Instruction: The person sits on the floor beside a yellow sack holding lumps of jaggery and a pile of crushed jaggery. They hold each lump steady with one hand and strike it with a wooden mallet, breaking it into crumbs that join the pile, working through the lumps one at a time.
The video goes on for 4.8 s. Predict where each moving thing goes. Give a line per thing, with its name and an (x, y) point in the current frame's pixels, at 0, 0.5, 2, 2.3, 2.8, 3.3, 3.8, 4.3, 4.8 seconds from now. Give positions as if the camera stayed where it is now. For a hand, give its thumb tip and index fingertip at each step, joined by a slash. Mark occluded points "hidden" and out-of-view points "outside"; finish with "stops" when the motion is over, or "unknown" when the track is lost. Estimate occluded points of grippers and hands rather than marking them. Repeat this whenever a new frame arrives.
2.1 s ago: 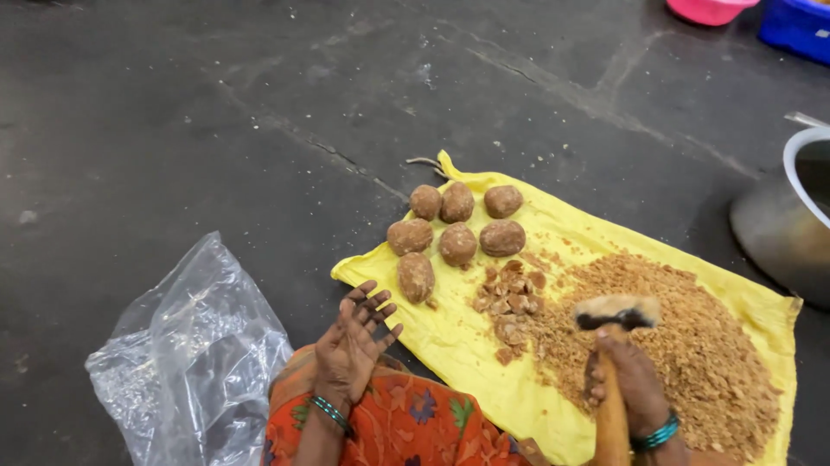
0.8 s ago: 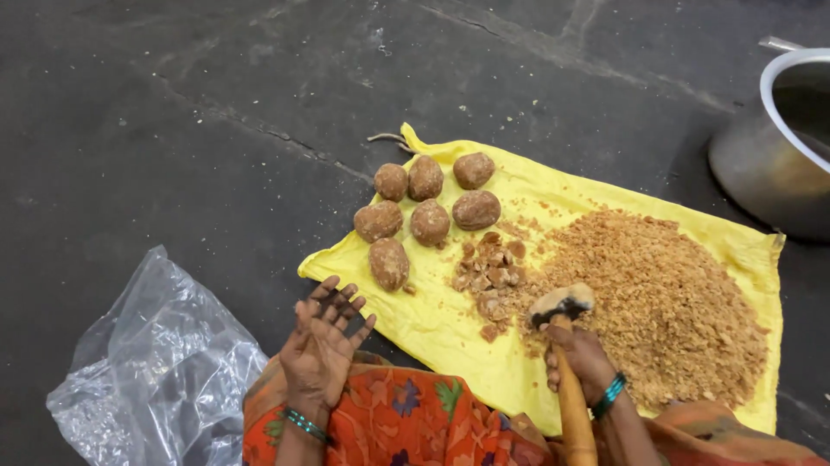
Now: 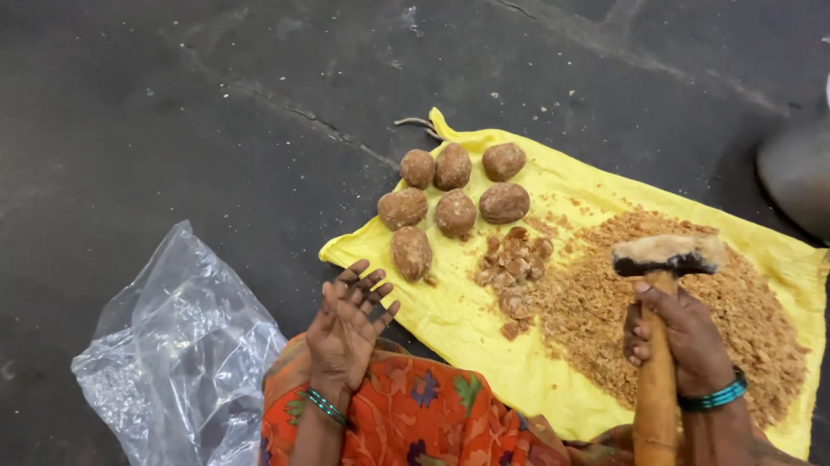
wooden-handled mallet: (659, 330) (652, 344) (618, 326) (594, 336) (576, 354) (555, 344) (568, 337) (548, 335) (605, 322)
left hand: (325, 285)/(364, 266) (330, 284)/(368, 267) (333, 273)/(373, 261) (336, 277)/(376, 263) (331, 270)/(372, 260) (331, 271)/(372, 259) (337, 266)/(381, 257) (340, 265)/(386, 257) (342, 262)/(388, 255)
right hand: (633, 288)/(634, 298) (627, 306)/(627, 313) (597, 291)/(598, 298) (578, 296)/(576, 303) (554, 330)/(562, 326) (532, 313)/(540, 304) (545, 296)/(550, 297) (531, 298)/(539, 293) (580, 274)/(580, 278)

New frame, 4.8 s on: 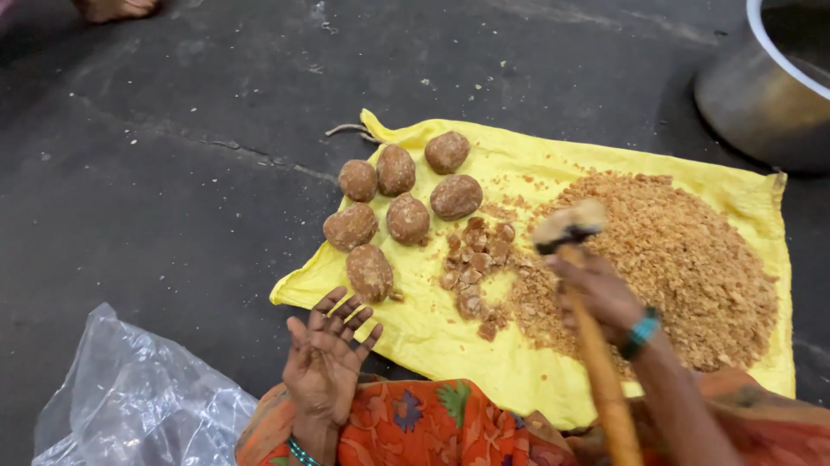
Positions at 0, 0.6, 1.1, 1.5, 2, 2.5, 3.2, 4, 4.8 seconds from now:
wooden-handled mallet: (584, 311) (578, 340) (554, 369) (609, 342) (586, 357) (530, 360) (569, 355) (613, 368) (653, 341)
small brown jaggery piece: (488, 330) (488, 330) (488, 330) (488, 336) (507, 328) hidden hidden hidden hidden
left hand: (287, 317)/(342, 292) (288, 322)/(342, 296) (434, 329)/(425, 316) (483, 346)/(473, 326) (458, 369)/(459, 328) (474, 391)/(477, 375) (480, 390)/(483, 371) (487, 332)/(476, 298) (403, 336)/(396, 298)
right hand: (549, 265)/(551, 267) (552, 286)/(553, 289) (523, 329)/(527, 313) (573, 305)/(575, 313) (558, 326)/(563, 313) (508, 331)/(515, 321) (538, 322)/(547, 318) (581, 344)/(586, 339) (623, 306)/(624, 323)

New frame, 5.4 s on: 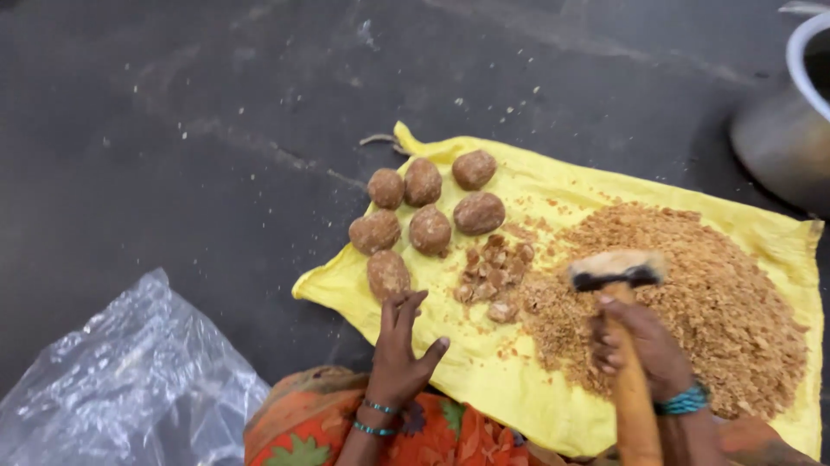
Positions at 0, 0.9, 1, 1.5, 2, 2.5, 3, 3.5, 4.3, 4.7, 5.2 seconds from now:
wooden-handled mallet: (624, 339) (574, 348) (598, 349) (560, 350) (612, 376) (606, 372) (607, 335) (668, 320) (628, 341) (635, 330) (670, 324)
pale broken jaggery chunk: (501, 311) (501, 311) (501, 311) (501, 311) (503, 306) (577, 305) stops
left hand: (446, 340)/(424, 292) (454, 345)/(442, 313) (453, 344)/(441, 313) (452, 351)/(440, 318) (510, 324)/(499, 296) (550, 320)/(558, 285) (444, 353)/(442, 303) (388, 308)/(353, 272) (384, 295)/(356, 267) (379, 294)/(351, 271) (383, 317)/(333, 289)
right hand: (603, 301)/(598, 312) (547, 318)/(554, 322) (569, 319)/(573, 327) (537, 329)/(540, 329) (591, 349)/(588, 351) (588, 351)/(587, 352) (590, 310)/(597, 313) (643, 283)/(633, 304) (615, 311)/(612, 323) (624, 290)/(618, 312) (643, 286)/(639, 310)

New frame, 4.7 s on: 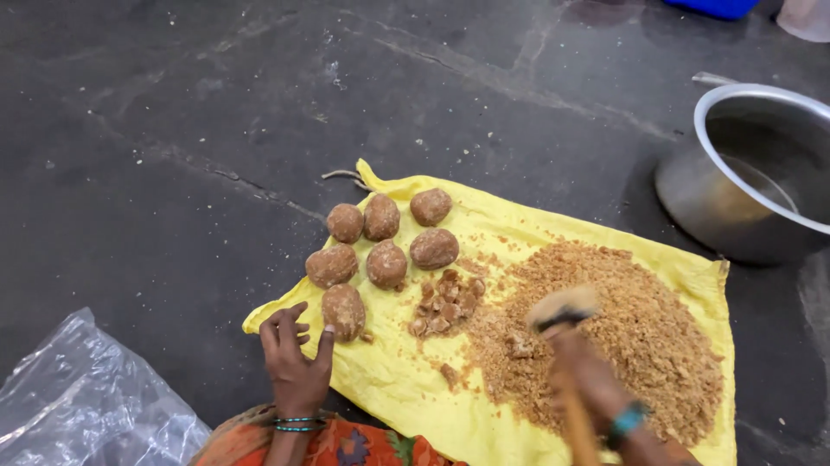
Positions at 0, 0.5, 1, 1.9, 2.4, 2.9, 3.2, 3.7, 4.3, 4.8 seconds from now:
wooden-handled mallet: (571, 365) (598, 360) (604, 371) (559, 389) (552, 393) (558, 387) (585, 372) (586, 372) (588, 362) (544, 371)
left hand: (333, 329)/(306, 305) (338, 350)/(288, 322) (284, 322)/(264, 320) (291, 318)/(279, 316) (290, 320)/(281, 317) (286, 320)/(278, 316) (272, 328)/(267, 333) (277, 330)/(280, 328) (315, 323)/(285, 315) (396, 311)/(376, 282)
right hand: (561, 328)/(557, 347) (577, 324)/(573, 347) (581, 333)/(577, 359) (547, 358)/(543, 370) (532, 358)/(537, 367) (542, 345)/(544, 363) (576, 338)/(564, 357) (575, 337)/(568, 349) (574, 329)/(570, 350) (529, 348)/(531, 356)

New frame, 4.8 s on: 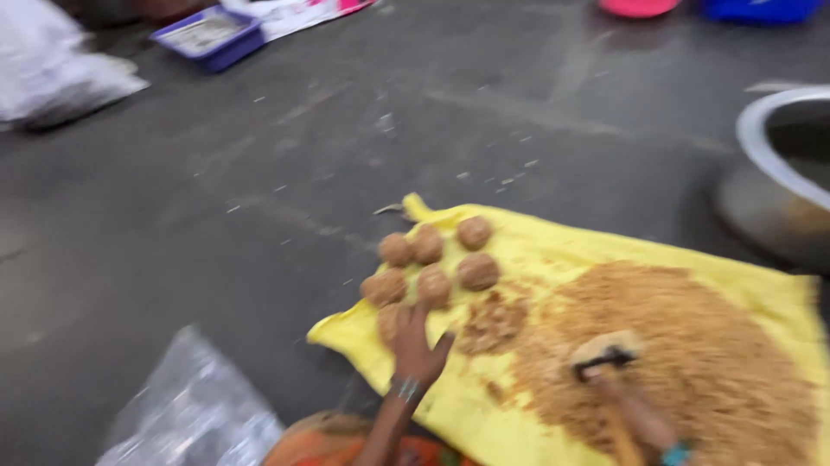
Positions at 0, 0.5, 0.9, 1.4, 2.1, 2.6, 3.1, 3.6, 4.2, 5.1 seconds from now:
wooden-handled mallet: (610, 392) (580, 369) (589, 378) (620, 410) (620, 410) (627, 418) (643, 363) (670, 371) (743, 382) (596, 358)
left hand: (450, 327)/(429, 299) (396, 251)/(380, 253) (389, 259)/(364, 252) (473, 287)/(441, 275) (521, 334)/(519, 301) (528, 345)/(555, 325) (469, 402)/(474, 361) (507, 403)/(510, 391) (553, 344)/(546, 337) (385, 335)/(373, 320)
right hand: (593, 368)/(597, 378) (566, 358)/(579, 366) (572, 356)/(577, 373) (584, 443)/(613, 441) (616, 460)/(650, 453) (563, 402)/(565, 405) (585, 358)/(607, 337) (613, 388)/(649, 343) (665, 401)/(683, 365) (582, 370)/(603, 340)

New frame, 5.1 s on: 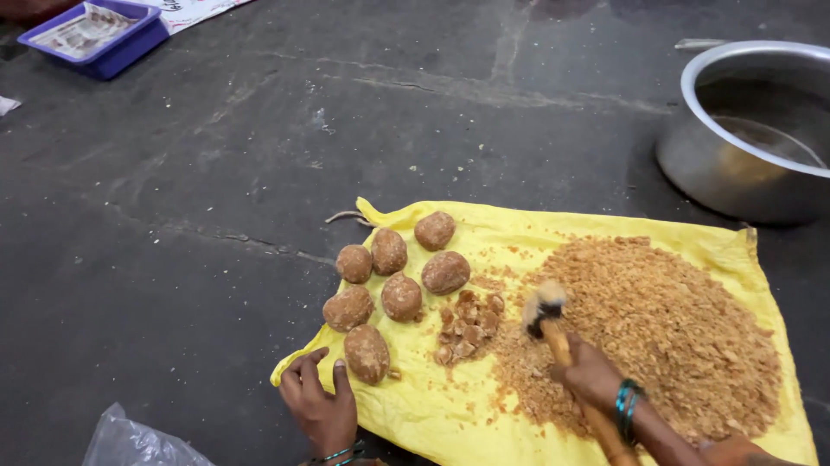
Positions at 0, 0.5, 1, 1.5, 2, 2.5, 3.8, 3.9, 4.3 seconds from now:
wooden-handled mallet: (565, 362) (578, 336) (540, 304) (544, 315) (544, 328) (535, 330) (541, 347) (521, 379) (510, 369)
right hand: (552, 361)/(567, 324) (557, 345)/(574, 319) (526, 307)/(552, 272) (541, 325)/(559, 289) (549, 344)/(562, 323) (535, 336)/(553, 311) (547, 367)/(560, 324) (530, 397)/(549, 356) (513, 375)/(534, 326)

